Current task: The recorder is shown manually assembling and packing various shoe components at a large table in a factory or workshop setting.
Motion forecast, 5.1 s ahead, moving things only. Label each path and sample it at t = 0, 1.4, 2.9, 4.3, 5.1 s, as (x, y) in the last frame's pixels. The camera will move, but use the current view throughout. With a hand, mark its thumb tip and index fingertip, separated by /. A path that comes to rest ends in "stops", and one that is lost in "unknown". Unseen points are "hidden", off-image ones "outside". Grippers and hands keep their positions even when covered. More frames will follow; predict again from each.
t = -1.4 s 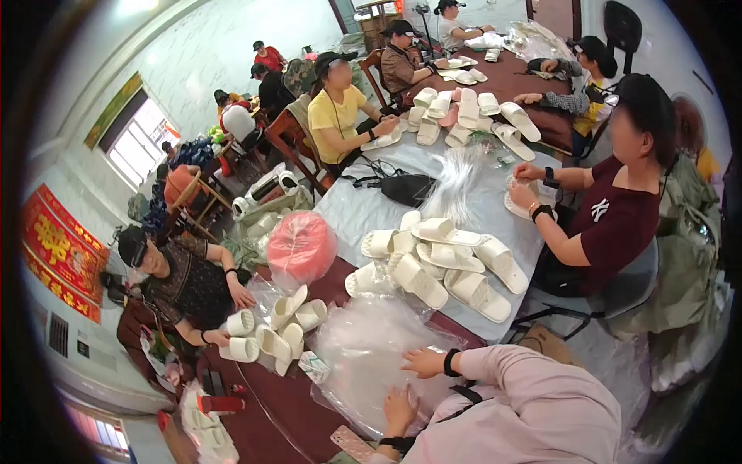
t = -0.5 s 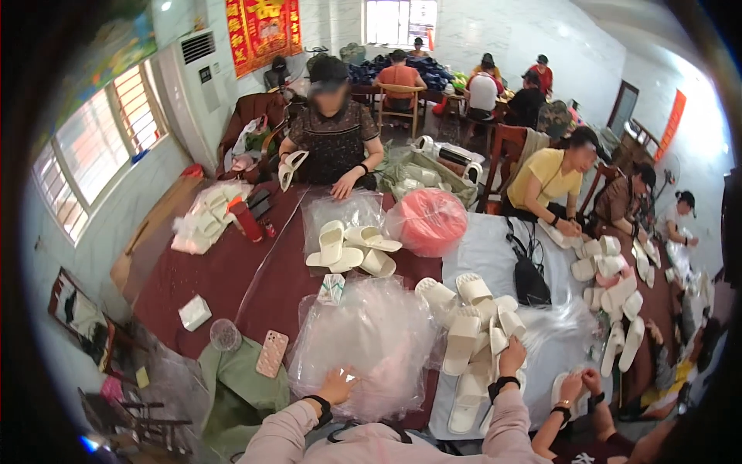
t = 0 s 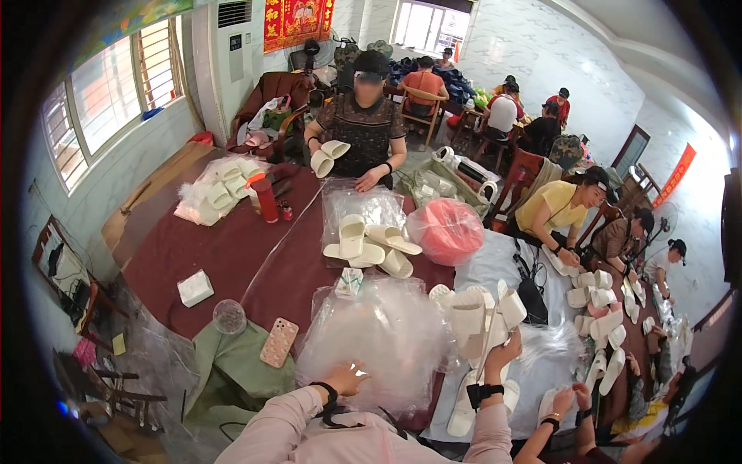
pair of cream slippers: (501, 318) (501, 323) (401, 348) (375, 405) (375, 403)
left hand: (358, 390)/(369, 375) (355, 387)/(368, 378) (351, 393)/(366, 378) (364, 361)/(363, 360) (355, 374)/(361, 368)
right hand: (505, 338)/(514, 326) (494, 347)/(508, 331) (407, 364)/(426, 350) (383, 404)/(376, 398) (381, 400)/(375, 395)

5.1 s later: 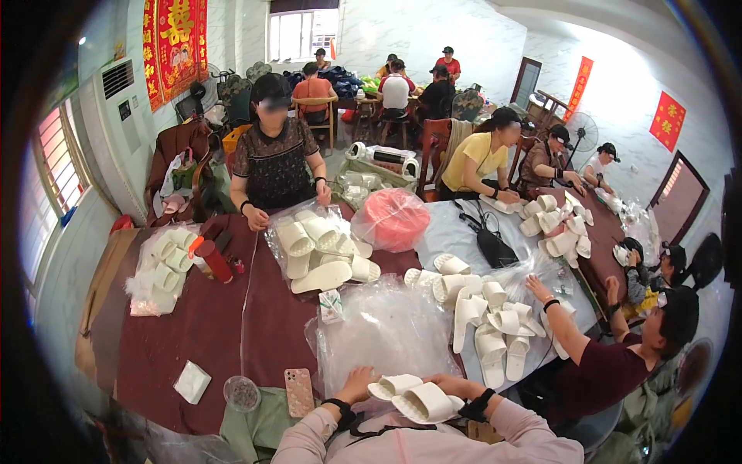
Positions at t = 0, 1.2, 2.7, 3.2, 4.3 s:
pair of cream slippers: (415, 398) (427, 362) (414, 339) (380, 355) (427, 368)
clear plastic bag: (383, 339) (381, 340) (392, 335) (383, 338) (407, 356)
left hand: (379, 384)/(380, 376) (381, 363)/(385, 346) (425, 390)/(442, 376) (390, 342)/(397, 331) (436, 396)/(431, 374)
right hand: (421, 393)/(411, 391) (437, 372)/(437, 365) (410, 362)/(419, 342) (387, 375)/(384, 355) (449, 352)/(441, 345)

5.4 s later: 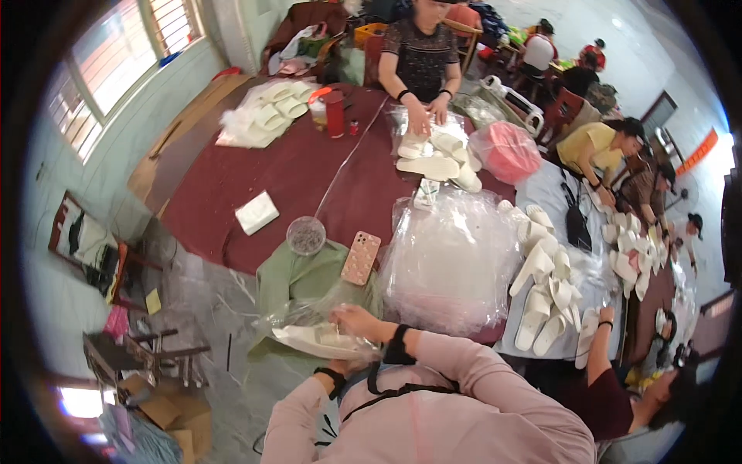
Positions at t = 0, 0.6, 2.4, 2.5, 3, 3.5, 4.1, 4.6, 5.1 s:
pair of cream slippers: hidden hidden (552, 303) (552, 302) (520, 277) (478, 266) (474, 270) (479, 264) (474, 263)
green woven sack: (304, 290) (313, 306) hidden hidden hidden (337, 260) stops
left hand: (369, 347)/(371, 341) (362, 348)/(363, 345) (410, 296)/(414, 280) (410, 296)/(414, 281) (411, 297)/(421, 280) (415, 311)/(427, 283) (420, 306)/(426, 287) (414, 305)/(424, 292) (417, 304)/(427, 293)
right hand: (340, 316)/(335, 313) (431, 290)/(439, 275) (550, 293)/(556, 291) (551, 293)/(556, 291) (526, 280)/(525, 275) (474, 274)/(478, 270) (467, 278)/(473, 282) (473, 274)/(478, 273) (467, 273)/(475, 270)

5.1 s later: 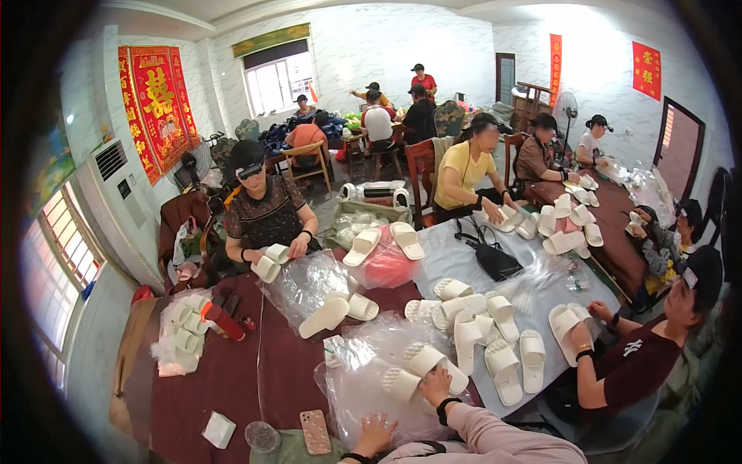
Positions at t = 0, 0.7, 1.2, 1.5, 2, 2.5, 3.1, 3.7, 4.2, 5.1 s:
pair of cream slippers: (420, 371) (424, 381) (431, 411) (425, 404) (424, 404) (425, 396) (435, 380) (414, 364) (410, 365) (408, 397)
clear plastic bag: (380, 380) (381, 378) (372, 372) (373, 371) (375, 369) (373, 366) (390, 375) (392, 369) (388, 369) (402, 386)
left hand: (393, 434)/(396, 420) (393, 420)/(393, 411) (396, 399)/(399, 382) (393, 394)/(395, 380) (389, 396)/(389, 377) (395, 404)/(392, 387) (413, 399)/(424, 380) (435, 403)/(451, 388) (442, 417)/(461, 400) (379, 367)/(392, 361)
right hand: (419, 384)/(425, 376) (431, 381)/(425, 374) (436, 408)/(428, 407) (433, 399)/(426, 393) (426, 403)/(420, 398) (429, 394)/(424, 390) (429, 393)/(433, 386) (406, 398)/(409, 377) (407, 407)/(406, 387) (420, 425)/(407, 398)

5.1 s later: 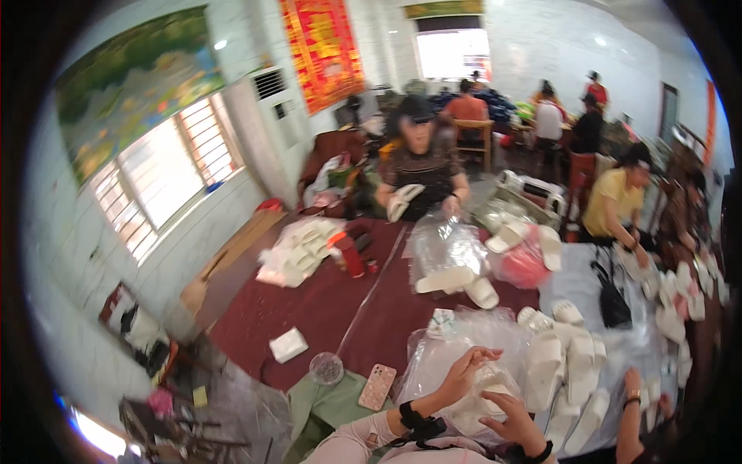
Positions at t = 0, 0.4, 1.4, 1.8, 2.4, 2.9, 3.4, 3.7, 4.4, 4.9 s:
pair of cream slippers: (487, 394) (483, 385) (426, 394) (333, 444) hidden hidden hidden hidden hidden hidden
clear plastic bag: (481, 383) (476, 375) (429, 389) (334, 441) hidden hidden hidden hidden hidden hidden
green woven sack: (322, 412) (322, 412) (316, 428) (312, 424) (310, 433) (334, 420) (338, 401) stops
left hand: (481, 355)/(494, 354) (493, 367)/(503, 367) (365, 458)/(354, 442) outside/(364, 456) outside (374, 459)/(372, 457) (436, 412)/(448, 402) (433, 416)/(445, 412) (435, 421)/(447, 416) (436, 421)/(446, 415)
right hand: (478, 425)/(485, 394) (471, 414)/(503, 370) (457, 376)/(447, 373) (361, 415)/(356, 419) (396, 457)/(383, 452) (408, 439)/(402, 427) (485, 424)/(489, 408) (537, 386)/(552, 374) (565, 359)/(569, 358) (569, 354)/(572, 347)

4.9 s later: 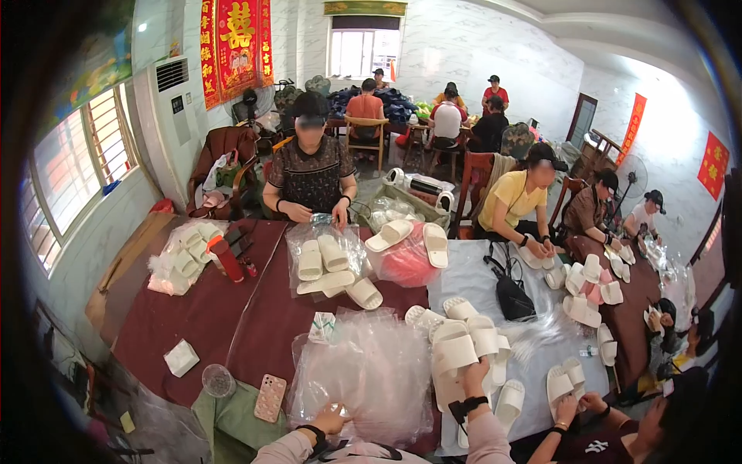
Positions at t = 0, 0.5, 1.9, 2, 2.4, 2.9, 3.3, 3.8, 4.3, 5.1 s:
pair of cream slippers: (464, 354) (395, 415) (395, 433) (396, 436) (394, 450) (394, 423) (389, 410) (386, 406) (375, 389) (381, 376)
clear plastic bag: (363, 374) (363, 374) (361, 363) (362, 364) (367, 369) (361, 365) (363, 365) (368, 364) (369, 372) (378, 364)
left hand: (344, 425)/(354, 418) (344, 425)/(358, 415) (361, 390)/(365, 385) (362, 401)/(365, 395) (340, 409)/(346, 396) (348, 391)/(354, 378) (349, 392)/(355, 378) (355, 397)/(362, 382) (368, 416)/(381, 404) (350, 404)/(350, 376)
right hand: (469, 352)/(472, 344) (406, 415)/(403, 405) (408, 427)/(402, 419) (409, 431)/(402, 424) (407, 444)/(400, 439) (400, 416)/(401, 414) (374, 417)/(376, 409) (361, 412)/(364, 403) (363, 402)/(370, 395) (387, 387)/(400, 381)

